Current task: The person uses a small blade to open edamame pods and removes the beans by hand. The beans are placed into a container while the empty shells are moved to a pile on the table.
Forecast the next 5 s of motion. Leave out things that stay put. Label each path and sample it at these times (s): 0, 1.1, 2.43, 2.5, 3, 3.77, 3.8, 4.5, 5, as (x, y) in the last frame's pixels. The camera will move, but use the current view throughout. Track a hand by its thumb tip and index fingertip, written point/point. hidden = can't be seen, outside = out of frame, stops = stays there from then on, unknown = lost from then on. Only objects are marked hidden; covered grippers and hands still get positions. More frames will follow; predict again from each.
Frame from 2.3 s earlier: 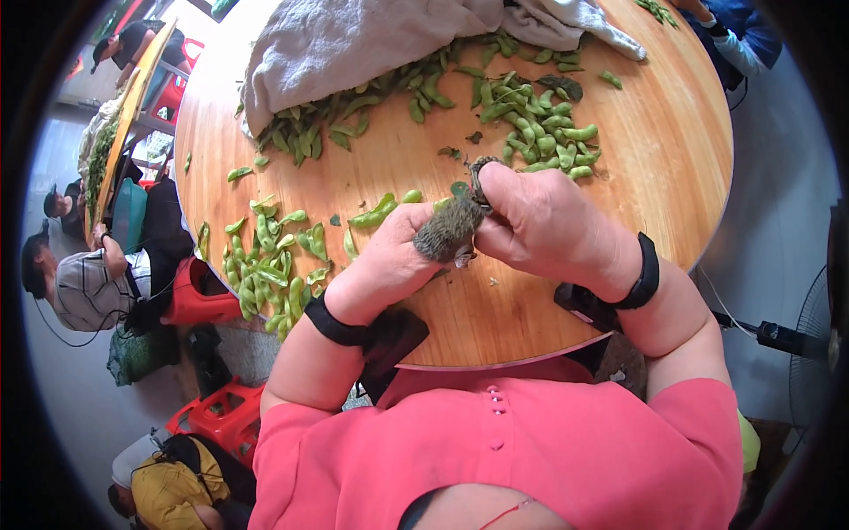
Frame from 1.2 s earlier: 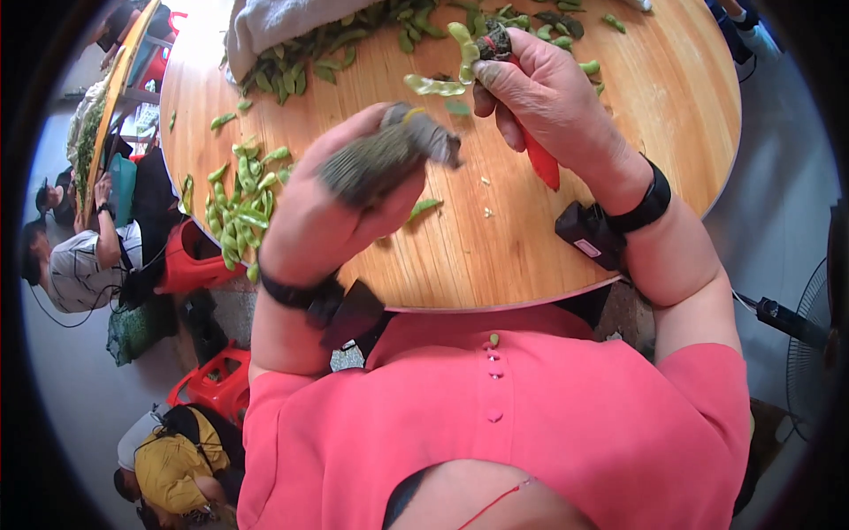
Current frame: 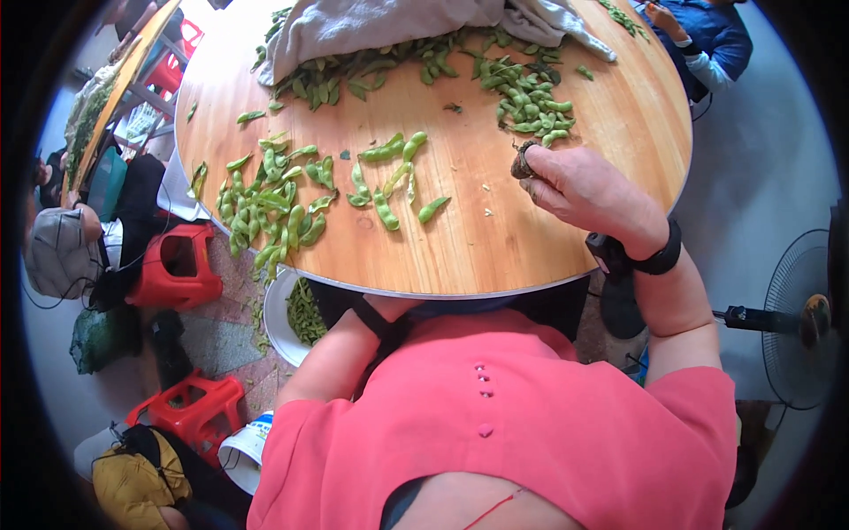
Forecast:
pile of empty edamame shells: (273, 201) (273, 201) (203, 193) (251, 292) stops
bunch of whole edamame pods: (528, 99) (528, 99) (528, 99) (528, 99) (529, 100) (455, 147) (455, 147) (455, 147) (467, 109)
left hand: (442, 279)/(450, 255) (465, 276)/(489, 225) (243, 230)/(231, 194) (221, 262)/(206, 226) (277, 260)/(245, 222) (425, 92)/(419, 62) (427, 95)/(422, 66) (498, 208)/(486, 190) (405, 119)/(400, 96)
right hand: (533, 180)/(541, 174) (512, 115)/(513, 107) (522, 131)/(531, 125) (527, 130)/(534, 124) (575, 100)/(578, 93) (545, 84)/(549, 73) (540, 86)/(544, 73) (504, 46)/(506, 35) (483, 174)/(472, 159)

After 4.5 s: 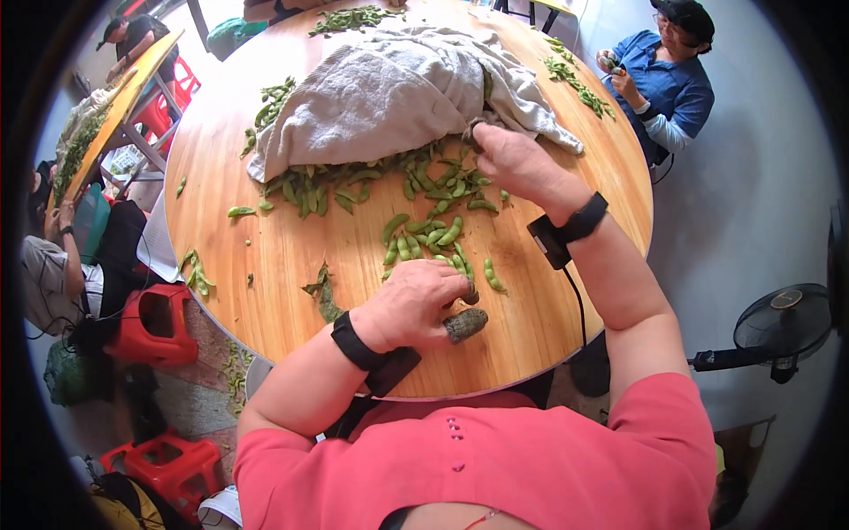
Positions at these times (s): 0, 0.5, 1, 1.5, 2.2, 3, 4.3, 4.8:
bunch of whole edamame pods: (427, 241) (445, 221) (460, 218) stops
green edamame pod: hidden hidden hidden (441, 241) (451, 235) (462, 272) hidden (443, 292)
left hand: (473, 320)/(462, 304) (390, 235)/(385, 211) (247, 345)/(229, 325) (419, 258)/(437, 275) (445, 272)/(459, 263) (450, 268)/(460, 297) (453, 290)/(461, 304) (452, 308)/(459, 299)
right hand: (481, 154)/(483, 143) (459, 286)/(450, 271) (417, 273)/(409, 267) (453, 268)/(458, 247) (480, 243)/(476, 241) (473, 270)/(465, 260) (461, 292)/(468, 279) (453, 293)/(460, 279)

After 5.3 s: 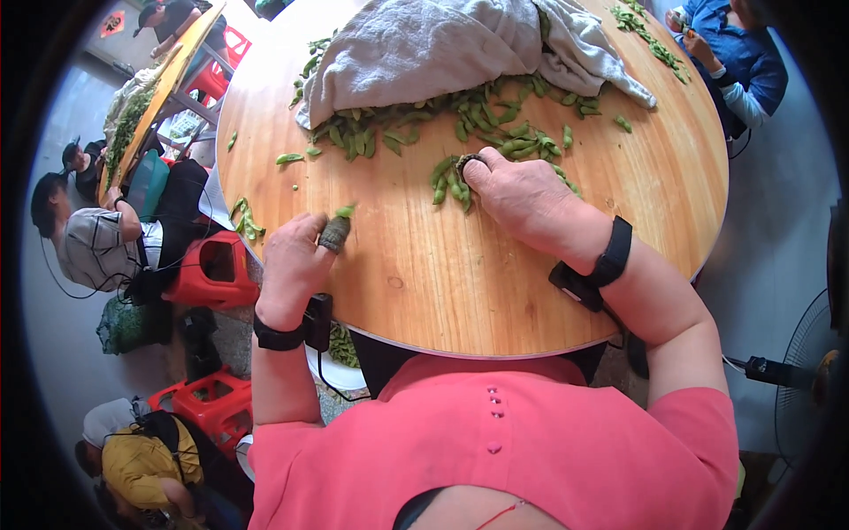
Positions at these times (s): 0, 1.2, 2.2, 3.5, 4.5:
small red-handled blade: hidden (556, 241) (564, 248) (567, 251) (585, 264)
green edamame pod: (345, 212) (364, 227) stops
green edamame pod: hidden (496, 189) (509, 196) (504, 198) (517, 229)
left hand: (330, 233)/(323, 225) (503, 212)/(505, 216) (501, 222)/(509, 217) (487, 216)/(503, 227) (498, 262)/(509, 262)
right hand: (492, 190)/(483, 179) (519, 170)/(515, 166) (519, 187)/(510, 195) (533, 215)/(513, 207) (531, 229)/(517, 231)

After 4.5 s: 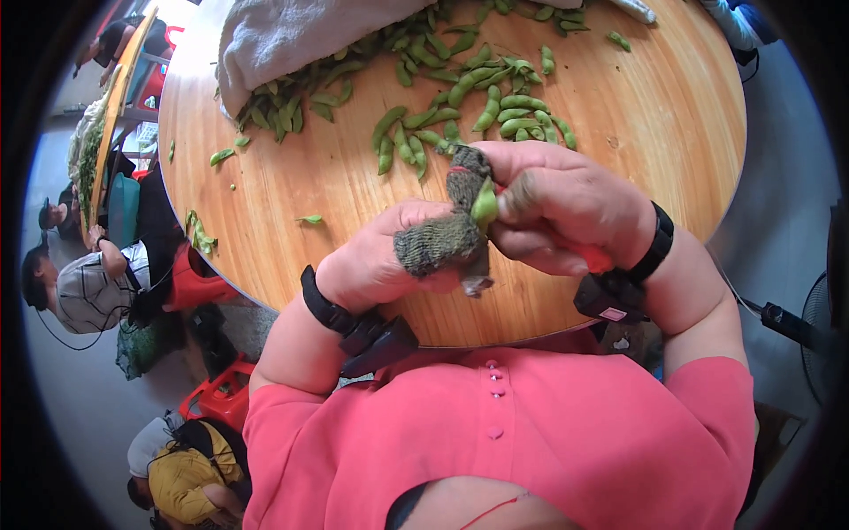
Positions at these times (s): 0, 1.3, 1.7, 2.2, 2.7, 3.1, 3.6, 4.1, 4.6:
small red-handled blade: (584, 254) (560, 236) (517, 146) (528, 205) (535, 274) hidden hidden hidden (547, 213)
green edamame pod: (484, 205) (453, 189) (452, 175) (466, 187) (470, 225) (389, 254) (345, 240) (309, 229) (309, 229)
green edamame pod: hidden hidden hidden hidden hidden hidden hidden (415, 184) (452, 156)
left hand: (463, 254)/(481, 248) (435, 194)/(452, 187) (443, 198)/(452, 177) (458, 222)/(462, 216) (463, 253)/(472, 253) (385, 268)/(398, 268) (312, 234)/(335, 220) (404, 212)/(410, 234) (463, 194)/(460, 199)
right hand: (503, 206)/(482, 213) (479, 167)/(486, 173) (492, 152)/(509, 140) (474, 190)/(493, 171) (474, 221)/(468, 213) (415, 253)/(405, 237) (410, 110)/(400, 92) (447, 193)/(417, 170) (496, 156)/(480, 153)

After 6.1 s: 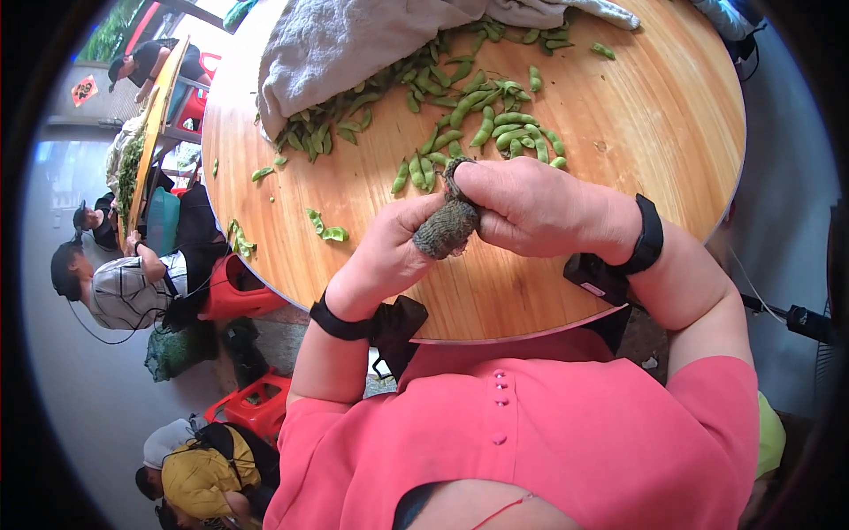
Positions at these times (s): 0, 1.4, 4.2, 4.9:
small red-handled blade: hidden (553, 235) (514, 196) (559, 229)
green edamame pod: hidden (467, 212) (328, 223) (328, 223)
green edamame pod: hidden hidden (435, 160) (456, 187)
left hand: (465, 229)/(464, 227) (465, 221)/(479, 202) (446, 202)/(457, 179) (459, 220)/(452, 216)
right hand: (473, 217)/(472, 201) (476, 196)/(467, 191) (475, 138)/(459, 147) (478, 184)/(465, 183)

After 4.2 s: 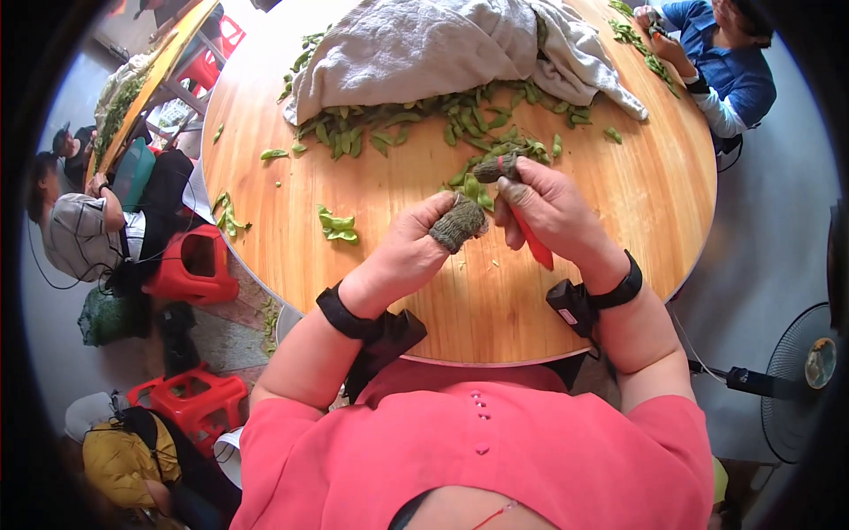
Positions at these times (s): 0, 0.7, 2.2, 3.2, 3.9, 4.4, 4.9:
small red-handled blade: (531, 238) (565, 272) hidden (524, 271) (541, 270) (551, 269) (543, 274)
green edamame pod: (474, 191) (481, 220) (463, 206) (459, 211) (377, 231) stops
green edamame pod: hidden hidden hidden hidden (458, 201) (467, 214) (464, 223)
left hand: (468, 230)/(482, 213) (472, 249)/(466, 244) (454, 220)/(464, 225) (445, 251)/(455, 254) (415, 229)/(436, 265) (454, 250)/(466, 240) (452, 256)/(447, 253)
right hand: (510, 182)/(495, 186) (503, 222)/(491, 218) (479, 223)/(488, 214) (480, 222)/(474, 205) (480, 207)/(479, 191) (499, 203)/(494, 196) (496, 222)/(490, 228)

